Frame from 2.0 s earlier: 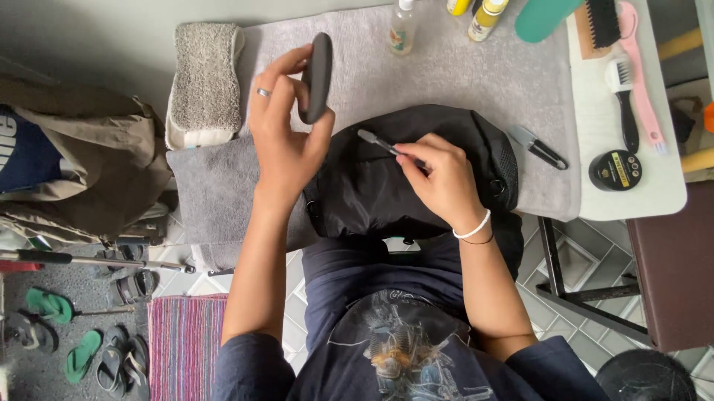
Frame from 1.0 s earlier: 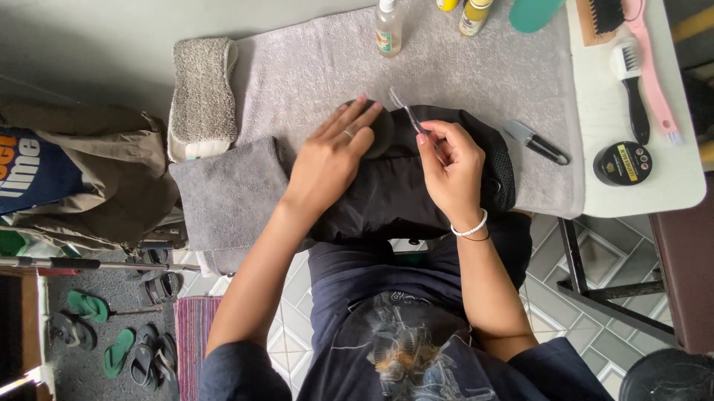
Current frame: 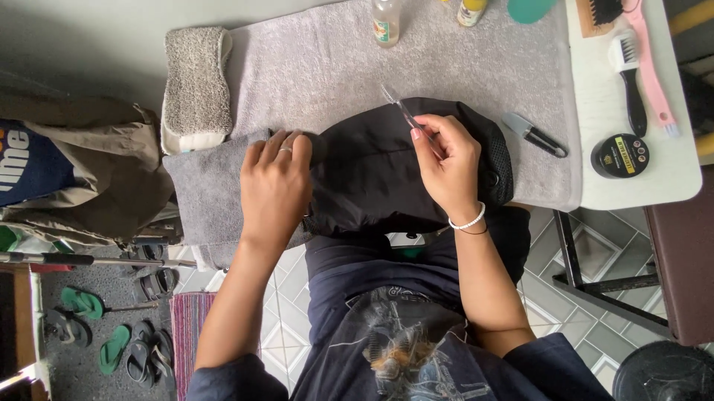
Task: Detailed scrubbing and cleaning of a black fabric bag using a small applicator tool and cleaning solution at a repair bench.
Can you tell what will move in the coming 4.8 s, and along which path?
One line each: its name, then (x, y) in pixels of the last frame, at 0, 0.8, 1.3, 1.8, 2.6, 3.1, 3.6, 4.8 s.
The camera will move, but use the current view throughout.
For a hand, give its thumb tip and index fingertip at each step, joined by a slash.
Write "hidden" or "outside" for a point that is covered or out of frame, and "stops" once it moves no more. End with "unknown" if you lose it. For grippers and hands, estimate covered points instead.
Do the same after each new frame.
round black sponge pad: (305, 150) (309, 169) (302, 154) (353, 69) (334, 74) (328, 76) (334, 76) (400, 158)
clear-handled toothbrush: (413, 121) (404, 128) (403, 129) (404, 155) (421, 156) (420, 166) (426, 172) (444, 109)
left hand: (293, 149)/(301, 154) (299, 176)/(306, 178) (279, 161)/(291, 158) (335, 85)/(349, 67) (315, 85)/(318, 67) (326, 67)/(318, 76) (343, 70)/(327, 78) (395, 169)/(423, 149)
right hand: (418, 128)/(416, 121) (409, 134)/(407, 127) (409, 135)/(407, 128) (411, 163)/(405, 153) (429, 165)/(423, 155) (429, 174)/(421, 165) (435, 179)/(426, 170) (449, 125)/(450, 115)

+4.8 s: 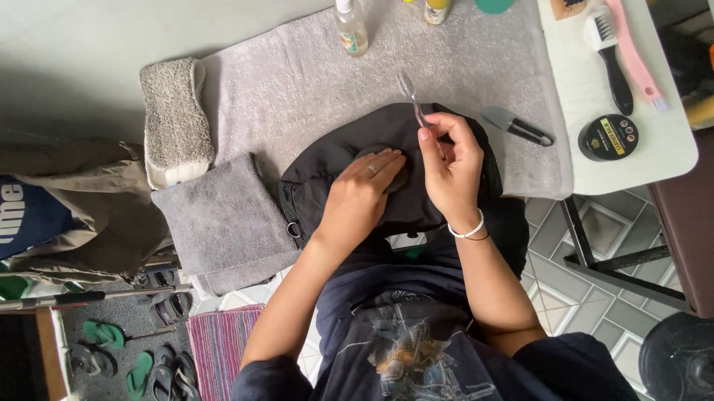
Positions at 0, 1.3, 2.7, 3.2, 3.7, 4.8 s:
round black sponge pad: (383, 167) (329, 158) (328, 103) (325, 104) (322, 105) (271, 92)
clear-handled toothbrush: (419, 114) (417, 121) hidden hidden hidden (380, 151)
left hand: (379, 179)/(404, 155) (327, 161)/(338, 146) (329, 110)/(333, 82) (323, 112)/(329, 85) (322, 113)/(328, 85) (264, 90)/(259, 74)

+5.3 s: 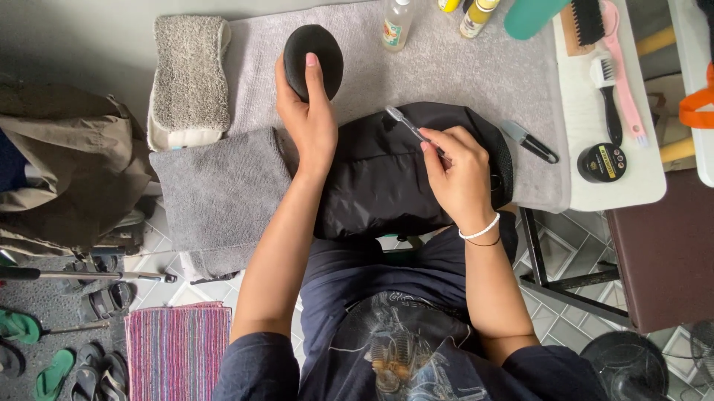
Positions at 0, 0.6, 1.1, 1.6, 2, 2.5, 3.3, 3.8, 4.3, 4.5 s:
round black sponge pad: (314, 62) (316, 63) (318, 64) (398, 97) (368, 129) (354, 132) (356, 65) (352, 67) (347, 69) (347, 70)
clear-handled toothbrush: (417, 131) (408, 133) (412, 132) (454, 105) (450, 111) (453, 111) hidden hidden (429, 137) (432, 133)
left hand: (307, 58)/(309, 47) (307, 59)/(315, 53) (309, 59)/(319, 58) (388, 116)/(405, 84) (371, 145)/(379, 124) (359, 138)/(363, 119) (352, 67)/(334, 30) (357, 67)/(337, 42) (352, 67)/(342, 63) (352, 68)/(339, 64)
right hand: (425, 145)/(419, 133) (416, 145)/(408, 134) (418, 146)/(410, 136) (458, 123)/(457, 111) stops

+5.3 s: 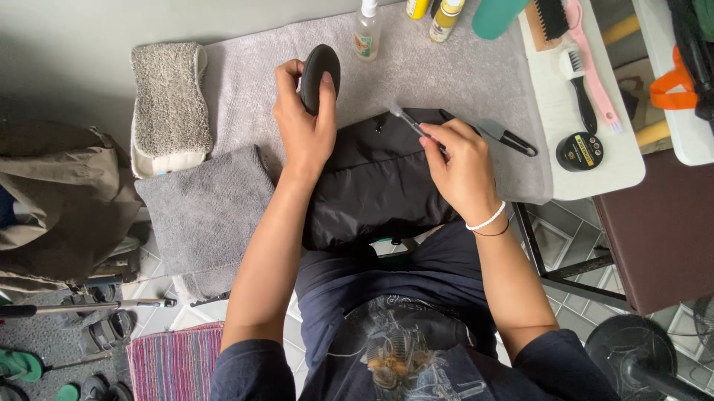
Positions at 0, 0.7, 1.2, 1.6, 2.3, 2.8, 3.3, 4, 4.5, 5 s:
round black sponge pad: (320, 79) (322, 78) (325, 79) (328, 76) (356, 83) (369, 162) (352, 110) (372, 124) (336, 139) (318, 158)
clear-handled toothbrush: (419, 129) (415, 146) (401, 157) (410, 154) (422, 117) (425, 104) (425, 110) stops
left hand: (325, 79)/(312, 79) (326, 80)/(314, 79) (328, 79)/(315, 77) (330, 77)/(320, 73) (353, 99)/(363, 67) (373, 173)/(386, 161) (363, 122)/(375, 105) (379, 147)/(390, 135) (350, 157)/(362, 146) (336, 173)/(339, 173)
right hand: (421, 144)/(415, 132) (422, 159)/(418, 147) (414, 162)/(410, 149) (424, 159)/(418, 148) (431, 132)/(428, 121) (430, 122)/(429, 108) (429, 125)/(428, 112) stops

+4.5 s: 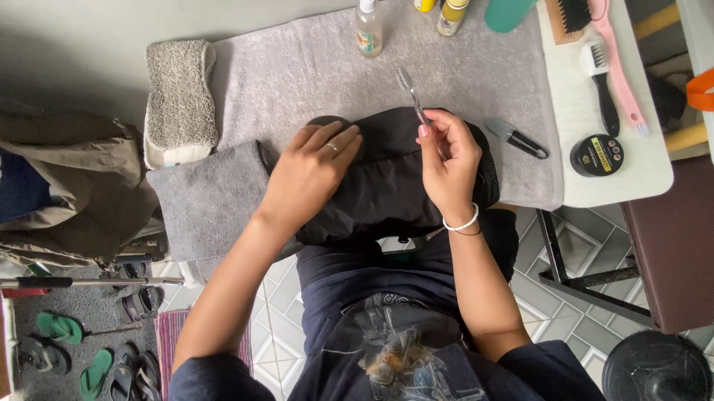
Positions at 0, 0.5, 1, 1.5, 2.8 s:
round black sponge pad: (332, 136) (316, 154) (347, 146) (304, 162) (341, 82)
clear-handled toothbrush: (419, 110) (419, 109) (423, 107) (419, 107) outside
left hand: (346, 155)/(359, 143) (333, 170)/(337, 170) (360, 163)/(365, 159) (315, 177)/(322, 173) (324, 77)/(325, 50)
right hand: (424, 125)/(424, 113) (427, 124)/(426, 112) (428, 124)/(428, 111) (426, 124)/(425, 113) outside

